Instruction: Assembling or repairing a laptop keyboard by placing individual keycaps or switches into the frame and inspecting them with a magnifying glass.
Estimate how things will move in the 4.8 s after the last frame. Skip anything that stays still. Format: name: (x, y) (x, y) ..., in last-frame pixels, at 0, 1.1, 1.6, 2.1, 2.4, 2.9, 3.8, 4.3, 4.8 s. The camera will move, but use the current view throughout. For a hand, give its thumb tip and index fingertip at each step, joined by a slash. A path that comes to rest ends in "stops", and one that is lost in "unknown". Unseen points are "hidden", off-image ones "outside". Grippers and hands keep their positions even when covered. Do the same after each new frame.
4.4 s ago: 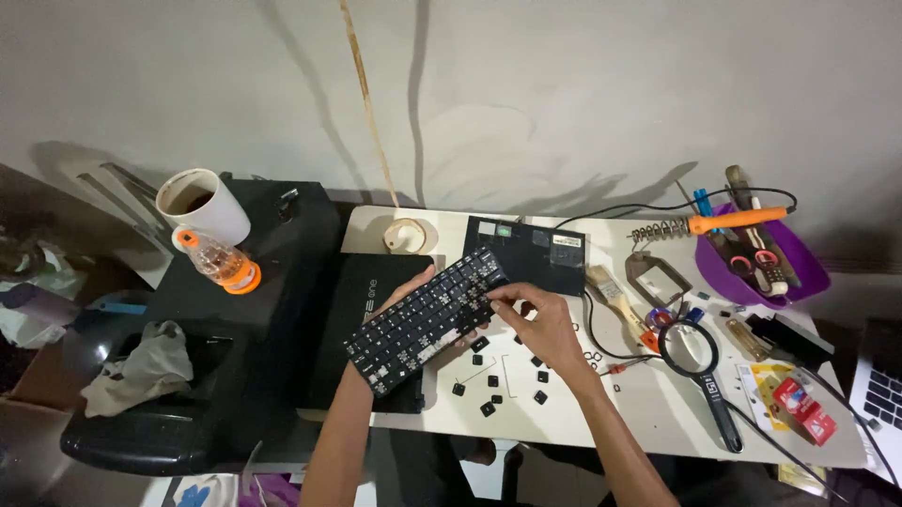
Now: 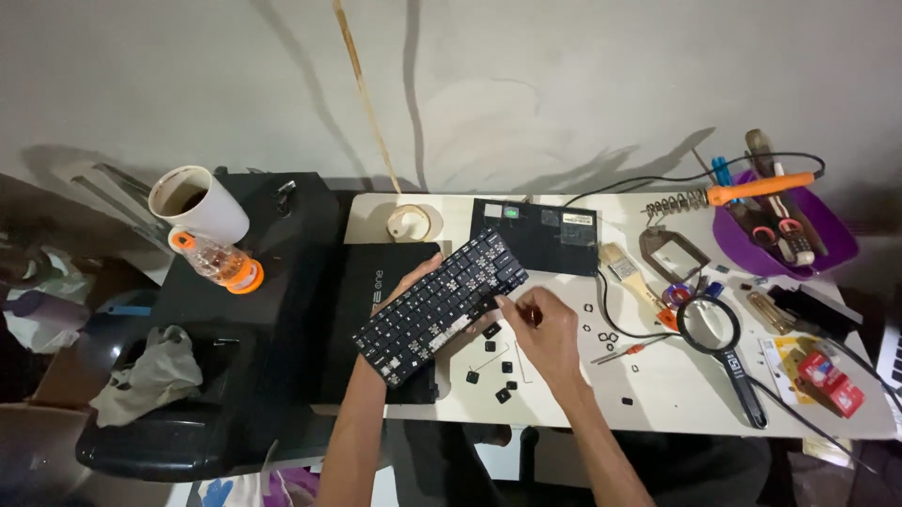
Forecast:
black laptop keyboard: hidden hidden hidden (431, 316) (431, 314) (431, 313) (431, 310) (428, 308) (375, 326)
small black keycap: hidden hidden (515, 294) (609, 333) (644, 344) (661, 348) (673, 358) (660, 358) (644, 359)
right hand: (499, 295)/(518, 316) (496, 293)/(496, 291) (521, 307)/(518, 295) (610, 347)/(614, 339) (639, 358)/(658, 350) (658, 356)/(670, 336) (664, 369)/(686, 348) (653, 365)/(683, 338) (645, 367)/(667, 340)

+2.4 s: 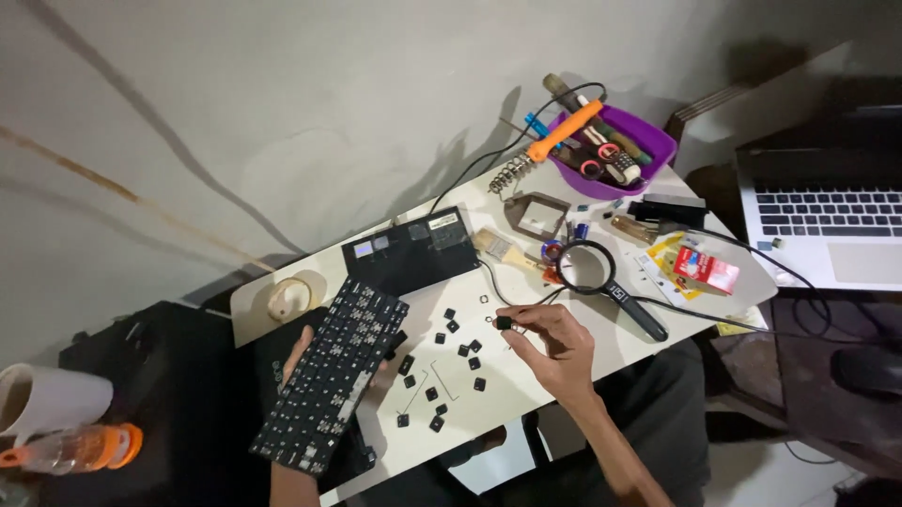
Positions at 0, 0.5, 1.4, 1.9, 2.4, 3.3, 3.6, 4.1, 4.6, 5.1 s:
black laptop keyboard: (331, 376) (330, 375) (329, 373) (322, 373) (293, 409) (304, 417) stops
small black keycap: (503, 323) (526, 315) (533, 323) (527, 326) (524, 329) (520, 308) (521, 291) (514, 301) stops
left hand: (308, 330)/(376, 339) (310, 328)/(373, 340) (308, 328)/(370, 335) (298, 328)/(357, 331) (250, 378)/(264, 367) (461, 335)/(463, 325) (506, 294)/(518, 302) (512, 303)/(512, 311) stops
right hand: (505, 337)/(516, 322) (530, 322)/(526, 302) (533, 335)/(536, 310) (525, 334)/(535, 299) (529, 336)/(534, 302) (519, 318)/(526, 283) (523, 301)/(526, 270) (521, 308)/(521, 281) (522, 306)/(518, 289) (519, 308)/(514, 295)

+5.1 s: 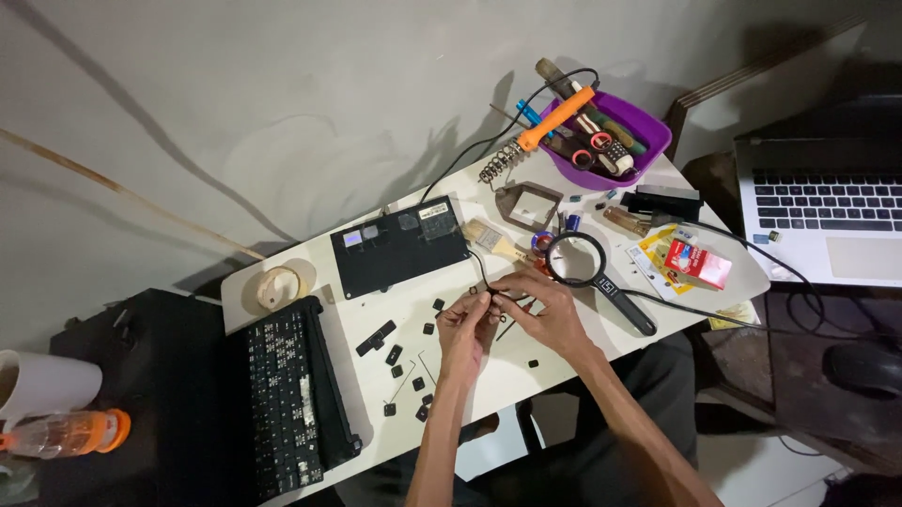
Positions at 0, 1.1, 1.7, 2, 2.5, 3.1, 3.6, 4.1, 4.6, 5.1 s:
left hand: (490, 295)/(492, 299) (490, 293)/(492, 297) (488, 290)/(492, 299) (491, 293)/(491, 286) stops

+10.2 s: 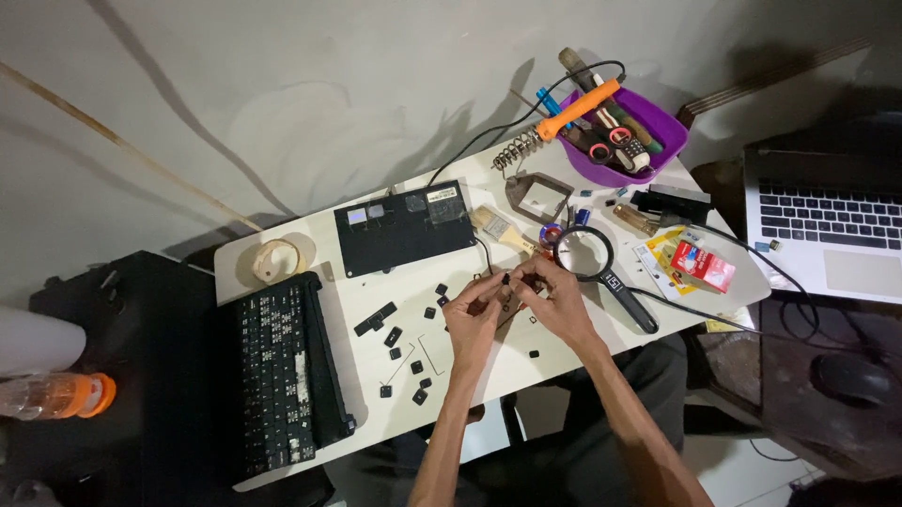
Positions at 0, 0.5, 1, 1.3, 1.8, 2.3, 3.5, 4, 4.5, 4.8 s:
small black keycap: (505, 279) (505, 279) (505, 278) (503, 277) (501, 276) (504, 276) (485, 351) (455, 332) (464, 269) (501, 256)
left hand: (504, 292)/(504, 273) (503, 288)/(504, 271) (505, 286)/(506, 272) (502, 283)/(502, 271) (500, 283)/(499, 271) (502, 282)/(502, 272) (483, 357)/(487, 349) (451, 341)/(455, 333) (461, 272)/(465, 271) (494, 258)/(496, 257)
right hand: (510, 281)/(511, 279) (509, 285)/(509, 279) (510, 280)/(510, 281) (509, 280)/(509, 278) (507, 277)/(506, 271) (509, 277)/(508, 271) (530, 354)/(522, 347) (584, 310)/(602, 288) (593, 285)/(605, 264) (596, 282)/(602, 259)

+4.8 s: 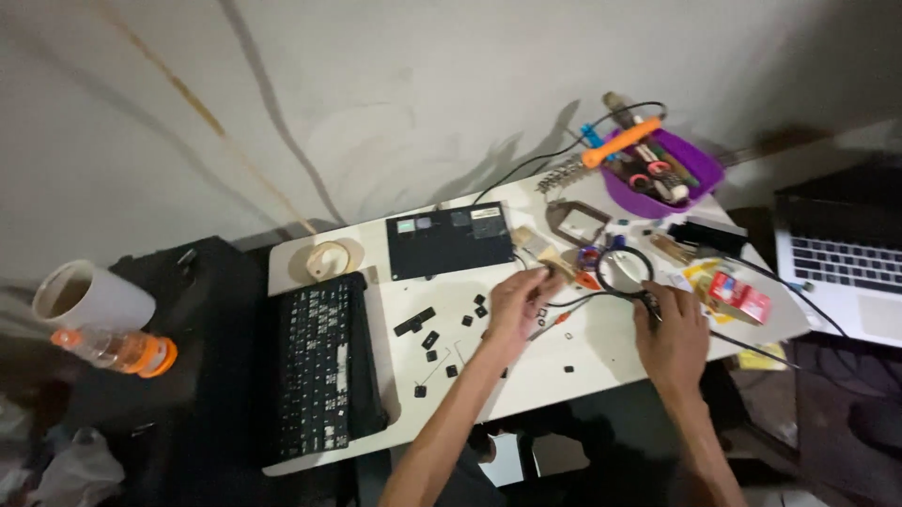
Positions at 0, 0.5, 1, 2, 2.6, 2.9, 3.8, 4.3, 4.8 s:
small black keycap: (550, 270) (538, 255) hidden hidden hidden hidden hidden (545, 259) (558, 266)
black magnifying glass: (640, 293) (627, 294) (566, 303) (573, 291) (572, 290) (574, 295) (576, 293) (636, 276) (644, 278)
right hand: (638, 306)/(646, 284) (623, 304)/(639, 289) (571, 314)/(588, 296) (580, 306)/(589, 285) (577, 306)/(585, 286) (581, 310)/(588, 290) (582, 310)/(590, 289) (637, 299)/(645, 280) (572, 282)/(573, 269)

